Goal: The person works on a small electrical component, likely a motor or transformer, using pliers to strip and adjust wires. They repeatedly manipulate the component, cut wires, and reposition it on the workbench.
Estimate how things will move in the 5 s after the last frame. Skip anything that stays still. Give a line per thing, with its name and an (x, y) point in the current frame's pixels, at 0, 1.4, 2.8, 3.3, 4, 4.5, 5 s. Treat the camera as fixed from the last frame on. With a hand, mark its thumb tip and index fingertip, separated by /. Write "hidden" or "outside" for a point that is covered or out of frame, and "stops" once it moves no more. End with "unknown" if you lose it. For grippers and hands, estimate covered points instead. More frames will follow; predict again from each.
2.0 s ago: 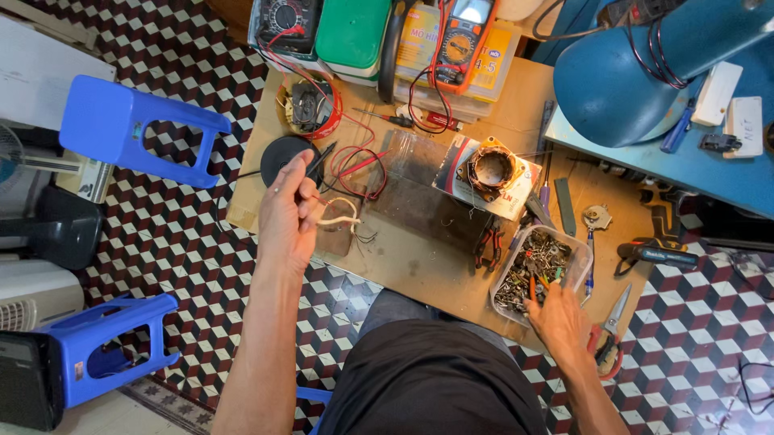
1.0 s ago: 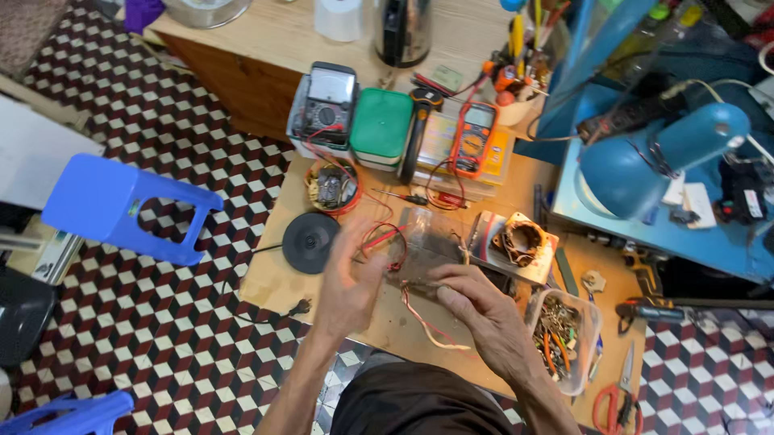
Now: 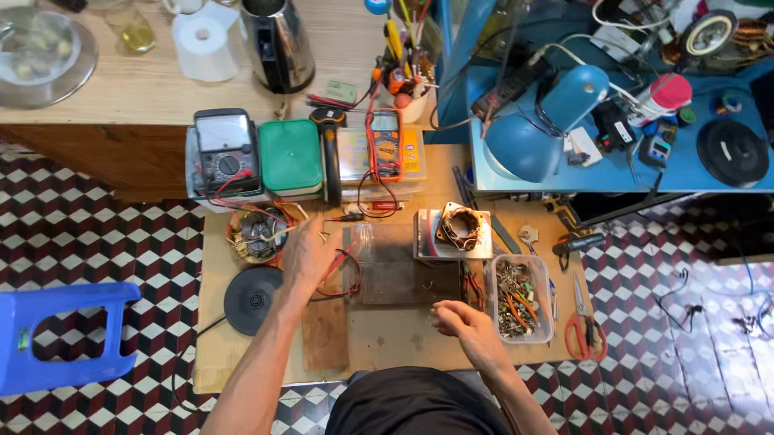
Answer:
white cable piece with red wires: (298, 213) (318, 225) stops
left hand: (344, 233)/(324, 210) (440, 219)/(422, 193) (471, 239)/(464, 222) (468, 239)/(464, 228) (468, 239)/(462, 230) (468, 231)/(467, 223) (446, 238)/(447, 231)
right hand: (444, 310)/(435, 306) (484, 221)/(494, 210) (532, 229)/(525, 230) (526, 256)/(518, 254) (526, 268)/(522, 270) (479, 249)/(481, 246) (453, 295)/(448, 292)

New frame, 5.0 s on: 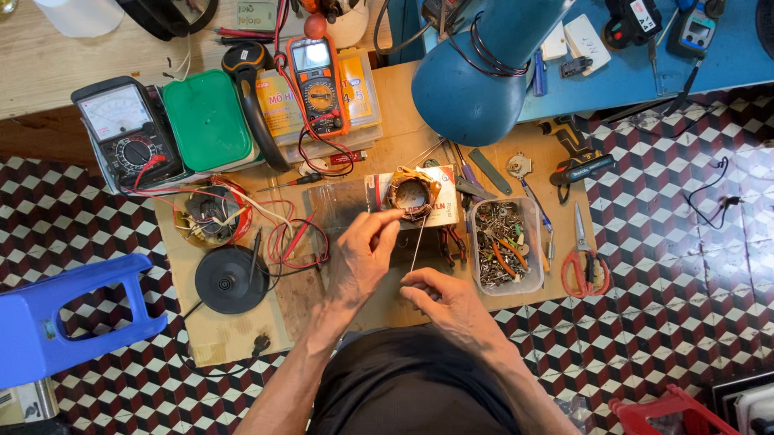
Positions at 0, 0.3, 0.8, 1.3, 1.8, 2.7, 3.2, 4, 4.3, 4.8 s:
left hand: (394, 227)/(397, 214) (410, 253)/(409, 251) (389, 261)/(388, 258) (395, 191)/(404, 190) (410, 197)/(410, 189) (416, 172)/(419, 165) (423, 168)/(420, 166) (411, 169)/(410, 169) stops
right hand: (407, 293)/(405, 285) (397, 302)/(394, 282) (430, 229)/(431, 227) (427, 230)/(427, 224) (431, 227)/(431, 216) (439, 179)/(432, 177) stops

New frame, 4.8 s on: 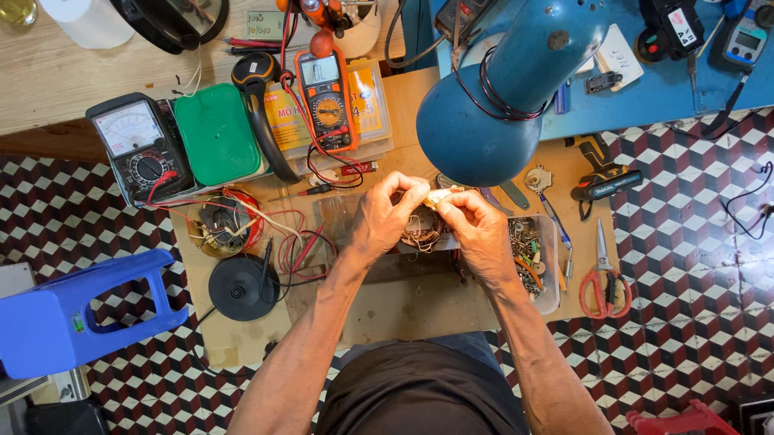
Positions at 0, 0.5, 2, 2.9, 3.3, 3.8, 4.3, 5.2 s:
copper-wound motor stator: (421, 225) (419, 226) (415, 226) (419, 228) (433, 247) (444, 233) (437, 236) (423, 235)
red-handled pliers: hidden hidden hidden (466, 258) (466, 258) (470, 258) (474, 258) (498, 249)
left hand: (422, 189)/(421, 189) (420, 190)/(427, 178) (430, 194)/(433, 182) (417, 254)/(419, 180) (434, 263)/(402, 194) (459, 293)/(441, 268) (456, 248)/(441, 239) (444, 248)/(438, 238)
right hand: (444, 204)/(437, 201) (445, 206)/(439, 204) (444, 208)/(439, 209) (556, 353)/(546, 341) (530, 301)/(530, 294) (459, 240)/(464, 215) (469, 237)/(481, 232) (462, 226)/(457, 221)

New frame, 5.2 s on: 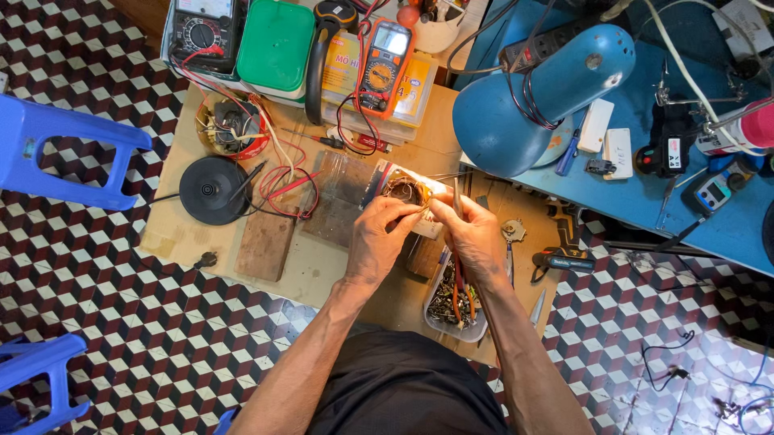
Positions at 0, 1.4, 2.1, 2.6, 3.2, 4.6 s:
red-handled pliers: (458, 236) (442, 246) (439, 247) (462, 245) (459, 243) (550, 234)
left hand: (416, 215)/(416, 205) (411, 219)/(411, 211) (408, 221)/(405, 219) (408, 218)/(406, 213) (405, 217)/(413, 200) (385, 217)/(388, 204)
right hand: (439, 205)/(435, 204) (432, 210)/(431, 219) (431, 208)/(430, 215) (459, 209)/(457, 210) (448, 209)/(449, 208) (559, 194)/(555, 197)

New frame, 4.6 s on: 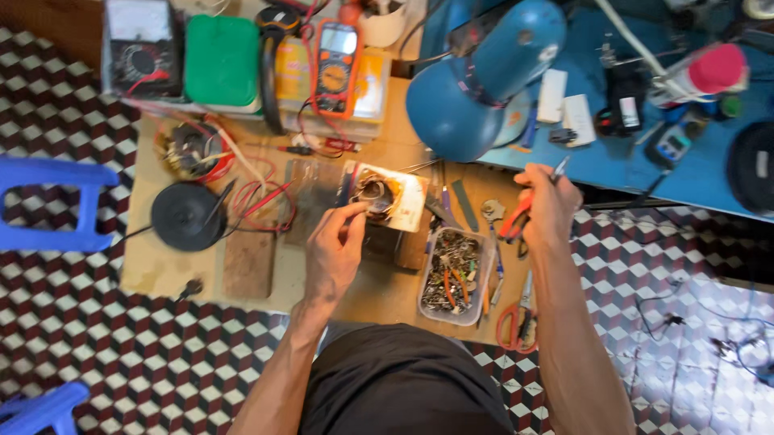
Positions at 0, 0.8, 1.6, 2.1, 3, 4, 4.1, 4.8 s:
red-handled pliers: (527, 208) (457, 248) (442, 244) (439, 229) (441, 229) (434, 272) (434, 272) (428, 263)
left hand: (360, 217)/(362, 204) (392, 198)/(389, 198) (386, 196)/(392, 201) (388, 193)/(389, 213) (382, 195)/(386, 200) (387, 216)/(394, 227) stops
right hand: (531, 166)/(528, 169) (442, 210)/(437, 215) (426, 205)/(425, 208) (421, 184)/(417, 183) (423, 195)/(421, 198) (421, 232)/(418, 234) (419, 232)/(416, 235) (404, 234)/(404, 239)

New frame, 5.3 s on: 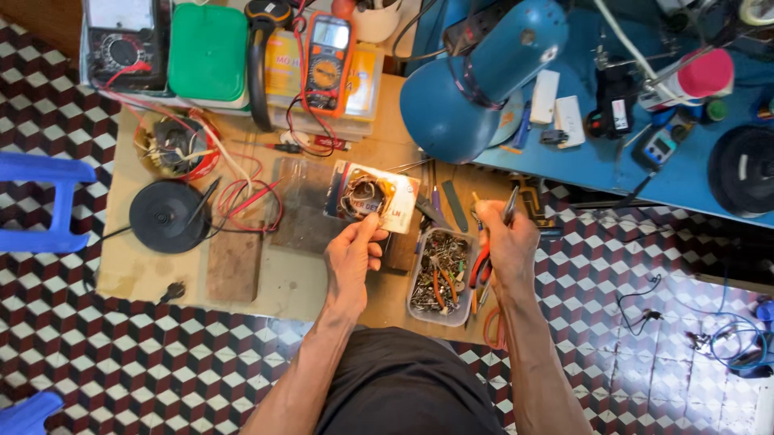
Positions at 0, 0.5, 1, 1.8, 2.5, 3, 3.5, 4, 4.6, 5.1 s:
red-handled pliers: (491, 245) (535, 166) (429, 240) (423, 242) (426, 244) (426, 244) (430, 241) (422, 239) (424, 242) (453, 244)
small yellow insulation sleeve: (475, 199) (507, 150) (510, 158) stops
right hand: (483, 210)/(479, 210) (513, 154)/(522, 149) (408, 197)/(405, 202) (403, 206)/(402, 205) (409, 209)/(409, 201) (410, 212)/(410, 209) (404, 220)/(404, 217) (399, 224)/(409, 222) (401, 228)/(410, 226) (431, 230)/(436, 231)

